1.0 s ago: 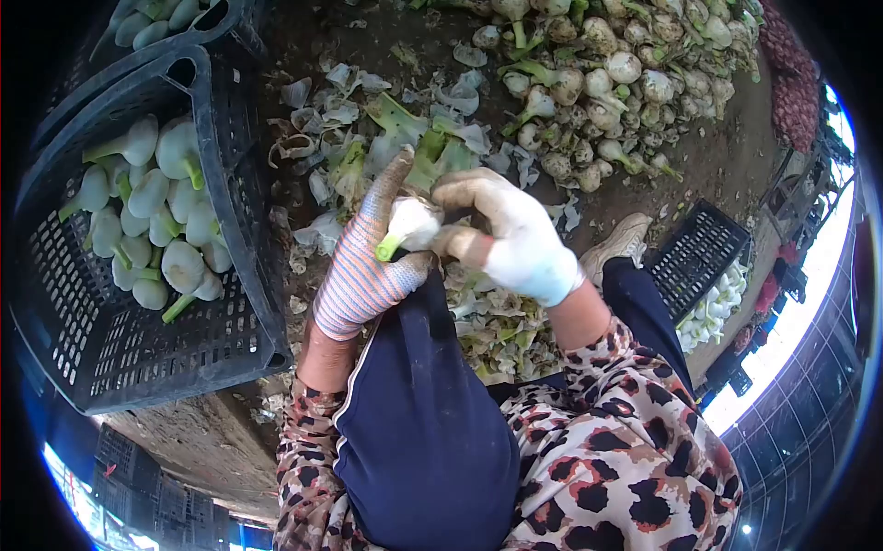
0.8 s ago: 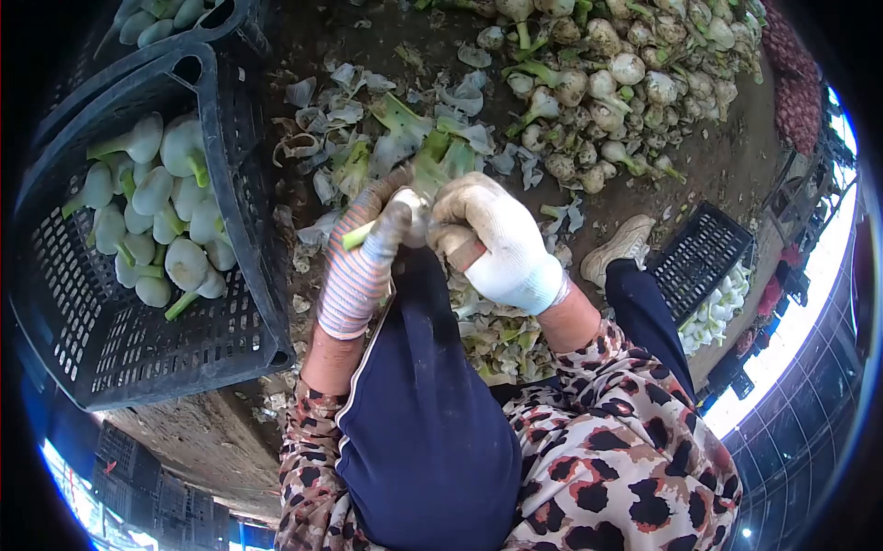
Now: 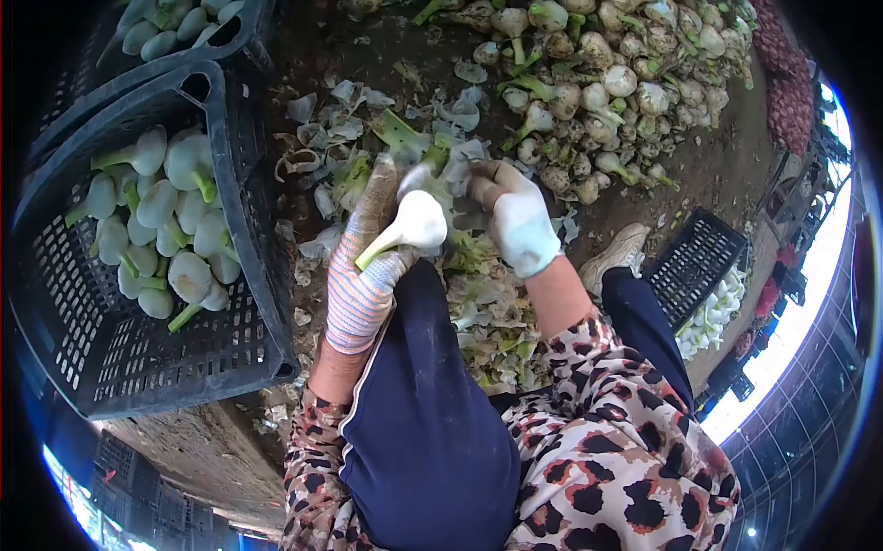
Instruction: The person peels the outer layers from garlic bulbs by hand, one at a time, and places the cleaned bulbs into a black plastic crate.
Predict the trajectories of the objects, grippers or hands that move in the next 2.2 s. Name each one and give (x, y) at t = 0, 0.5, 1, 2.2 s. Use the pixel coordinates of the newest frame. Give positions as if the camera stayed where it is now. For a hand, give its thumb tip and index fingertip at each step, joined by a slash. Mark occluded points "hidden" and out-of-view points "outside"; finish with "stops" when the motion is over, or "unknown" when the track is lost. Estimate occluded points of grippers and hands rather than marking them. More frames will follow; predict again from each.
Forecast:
dirty unpeeled garlic bulb with green stem: hidden outside outside (416, 190)
left hand: (410, 250)/(388, 177) (423, 241)/(386, 174) (81, 281)/(130, 98) (441, 231)/(376, 147)
right hand: (473, 184)/(459, 174) (450, 203)/(439, 178) (436, 74)/(412, 35) (431, 201)/(422, 155)

